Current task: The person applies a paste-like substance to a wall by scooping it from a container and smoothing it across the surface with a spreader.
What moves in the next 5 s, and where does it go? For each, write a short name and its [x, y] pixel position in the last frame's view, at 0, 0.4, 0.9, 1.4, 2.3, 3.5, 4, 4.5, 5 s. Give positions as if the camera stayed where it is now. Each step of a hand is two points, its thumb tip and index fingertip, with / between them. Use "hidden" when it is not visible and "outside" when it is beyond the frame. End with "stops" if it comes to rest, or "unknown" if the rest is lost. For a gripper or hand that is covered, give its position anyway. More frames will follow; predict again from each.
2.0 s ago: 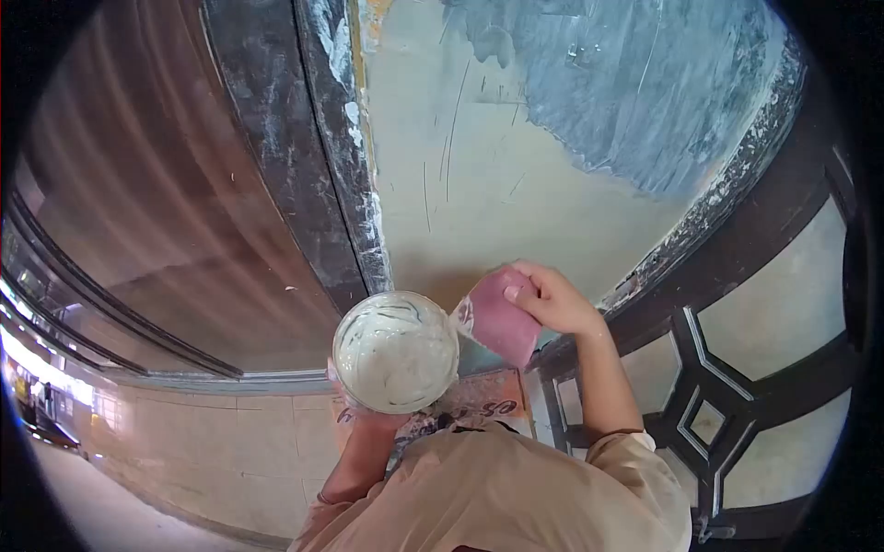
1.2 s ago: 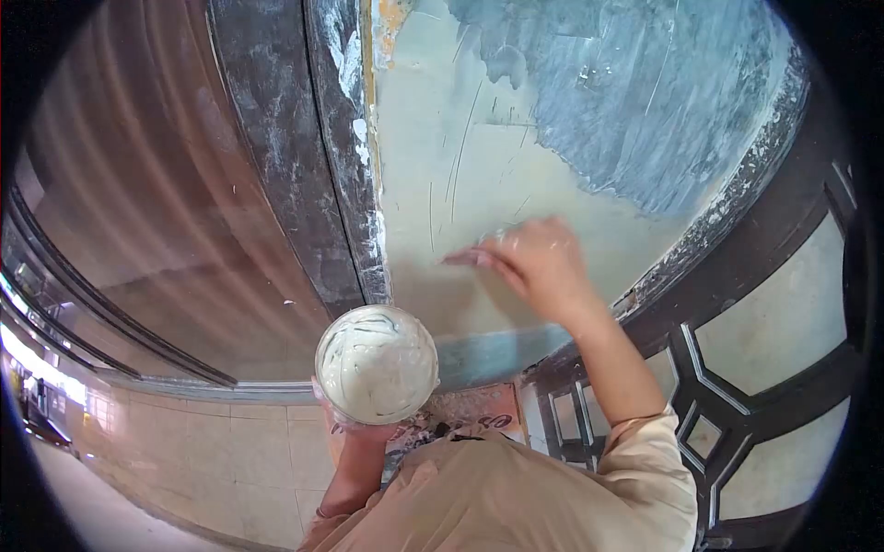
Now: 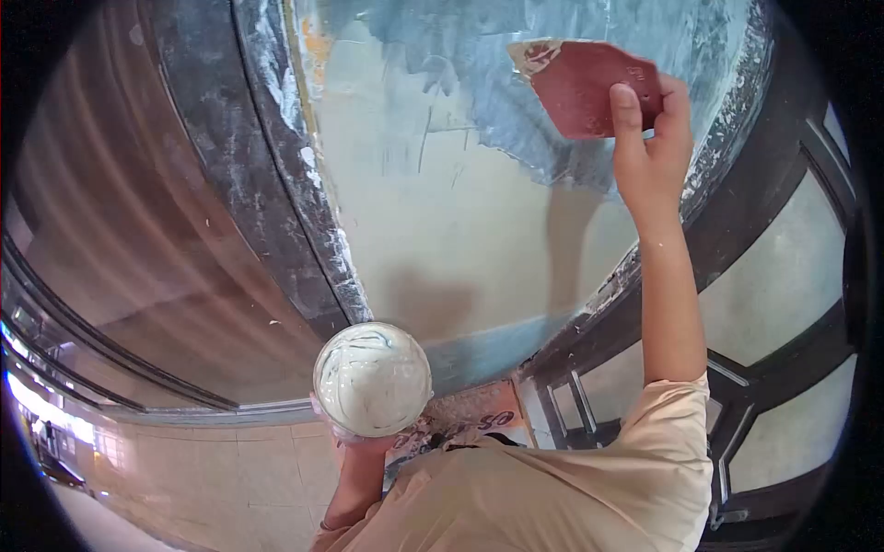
round tub of white paste: [372, 379] [387, 379] [450, 363] [478, 353] [581, 319] [499, 349] [467, 364] [472, 368] [480, 363]
red plastic spreader: [587, 88] [574, 178] [548, 273] [607, 261] [598, 306] [569, 279] [529, 322] [526, 325] [515, 329]
left hand: [400, 420]/[340, 356] [327, 400]/[357, 350] [384, 380]/[429, 333] [445, 374]/[450, 329] [546, 336]/[564, 291] [461, 364]/[475, 329] [441, 365]/[462, 338] [445, 365]/[465, 339] [457, 361]/[481, 339]
right hand: [604, 99]/[607, 97] [590, 172]/[600, 162] [566, 277]/[567, 267] [624, 260]/[620, 251] [610, 290]/[595, 283] [590, 278]/[587, 270] [561, 313]/[551, 306] [553, 320]/[543, 312] [543, 323]/[540, 315]

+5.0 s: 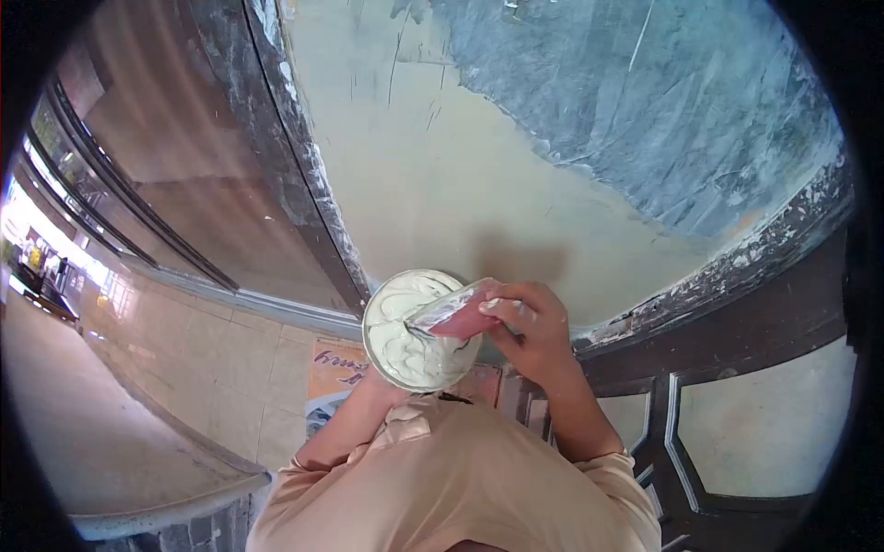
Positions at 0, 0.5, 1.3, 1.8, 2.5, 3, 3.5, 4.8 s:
red plastic spreader: [457, 312] [500, 302] [508, 310] [620, 284] [665, 266] [655, 272] [620, 282] [621, 300]
left hand: [398, 319]/[435, 308] [373, 308]/[419, 291] unknown
right hand: [496, 322]/[488, 309] [534, 310]/[538, 298] [532, 321]/[540, 312] [628, 309]/[636, 299] [676, 283]/[664, 280] [663, 289]/[658, 281] [635, 294]/[628, 290] [636, 311]/[625, 306]

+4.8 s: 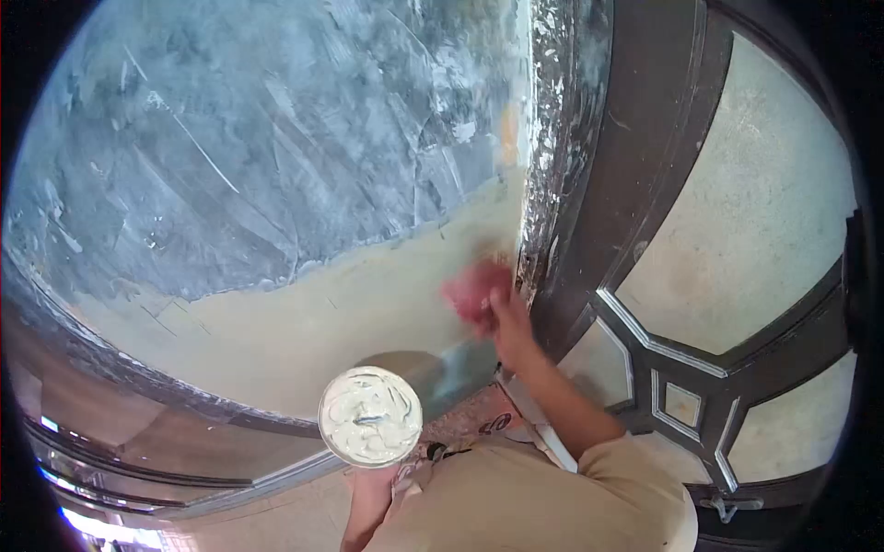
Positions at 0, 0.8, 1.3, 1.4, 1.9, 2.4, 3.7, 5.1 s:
round tub of white paste: hidden hidden [393, 401] [391, 405] [356, 428] [344, 440] [351, 426] [364, 413]
red plastic spreader: [477, 291] [481, 309] [471, 322] [454, 340] [365, 408] [348, 394] [438, 254] [427, 293]
right hand: [495, 289]/[488, 290] [497, 306]/[490, 310] [494, 309]/[493, 297] [476, 332]/[475, 313] [399, 437]/[374, 436] [373, 397]/[366, 388] [468, 254]/[456, 258] [452, 291]/[441, 290]

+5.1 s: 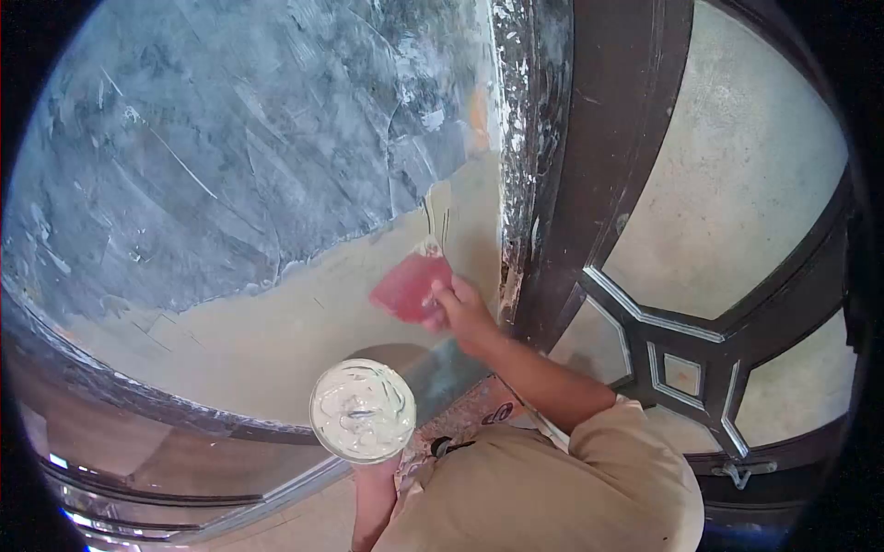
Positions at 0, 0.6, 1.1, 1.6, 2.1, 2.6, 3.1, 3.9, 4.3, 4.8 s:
round tub of white paste: [362, 411] [360, 421] [360, 423] [361, 424] [371, 423] [384, 416] [390, 411] [396, 416] [380, 423] [342, 448]
red plastic spreader: [413, 284] [455, 319] [452, 327] [456, 309] [442, 289] [412, 266] [424, 234] [459, 283] [438, 253] [400, 361]
right hand: [437, 280]/[426, 281] [472, 310]/[462, 319] [466, 314]/[460, 321] [472, 304]/[466, 307] [460, 296]/[452, 295] [437, 277]/[428, 282] [455, 250]/[445, 257] [480, 280]/[472, 291] [465, 265]/[456, 281] [418, 359]/[417, 367]

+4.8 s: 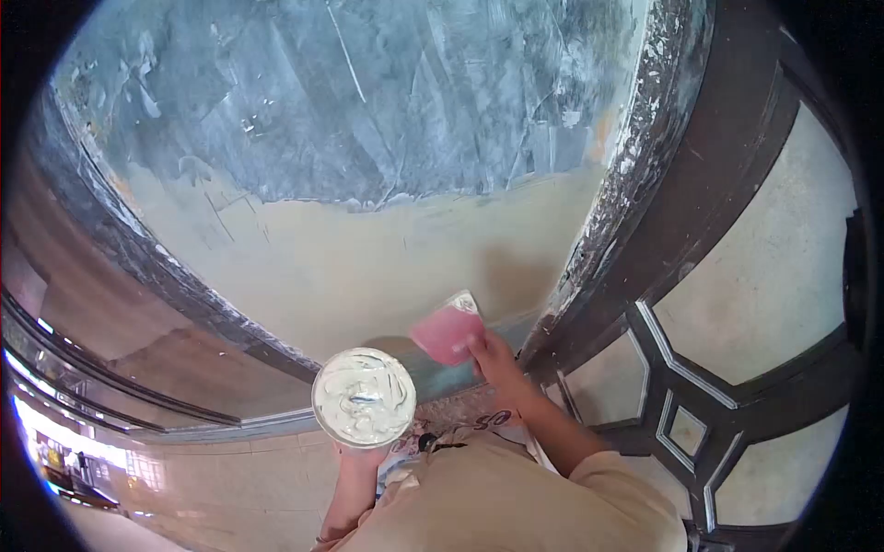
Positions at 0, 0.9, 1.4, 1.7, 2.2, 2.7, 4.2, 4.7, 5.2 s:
round tub of white paste: [363, 397] [332, 396] [324, 404] [329, 400] [329, 400] [343, 385] hidden [368, 377] [405, 365]
red plastic spreader: [449, 330] [418, 344] [441, 264] [373, 328] [427, 293] [394, 368] [508, 233] [541, 211] [547, 251]
left hand: [334, 399]/[366, 375] [348, 412]/[349, 384] [357, 421]/[346, 394] [358, 417]/[347, 388] [348, 421]/[344, 391] [344, 406]/[350, 371] unknown
right hand: [468, 334]/[462, 341] [435, 351]/[438, 347] [448, 267]/[468, 261] [385, 322]/[402, 304] [445, 289]/[468, 278] [397, 344]/[413, 331] [526, 249]/[516, 246] [563, 224]/[550, 222] [564, 258]/[555, 256]

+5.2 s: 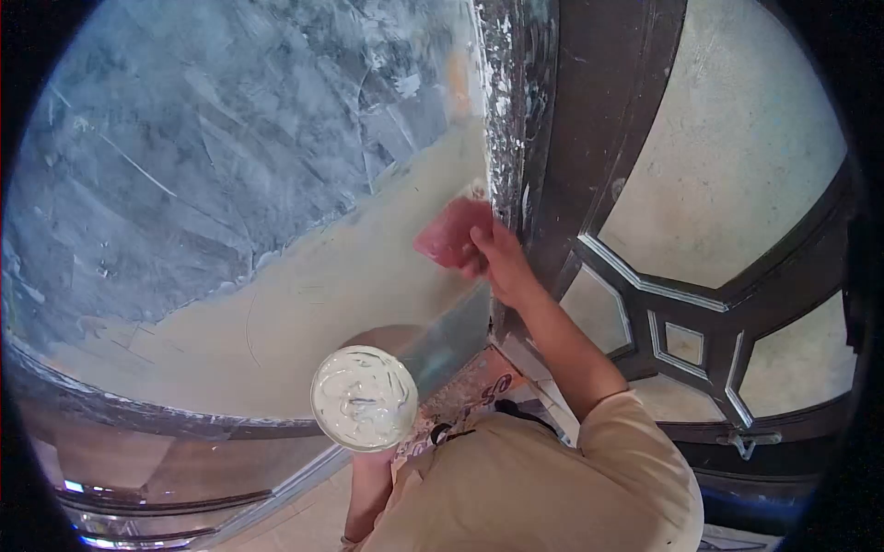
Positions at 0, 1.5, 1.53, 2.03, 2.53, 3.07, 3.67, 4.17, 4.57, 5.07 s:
round tub of white paste: [365, 397] [379, 387] [379, 387] [373, 396] [337, 446] [315, 463] [312, 464] [309, 466] [307, 467] [302, 470]
red plastic spreader: [454, 229] [476, 305] [474, 303] [462, 314] [373, 340] [331, 353] [245, 396] [120, 323] [188, 365] [145, 372]
left hand: [339, 399]/[366, 373] [367, 395]/[376, 366] [367, 394]/[377, 365] [350, 408]/[360, 373] [316, 456]/[318, 424] [297, 476]/[299, 442] [296, 474]/[296, 446] unknown
right hand: [475, 230]/[466, 230] [484, 303]/[483, 294] [482, 299]/[481, 290] [474, 308]/[476, 295] [392, 336]/[389, 330] [340, 350]/[340, 340] [262, 391]/[266, 380] [137, 343]/[142, 320] [197, 355]/[199, 346] [145, 361]/[142, 341]

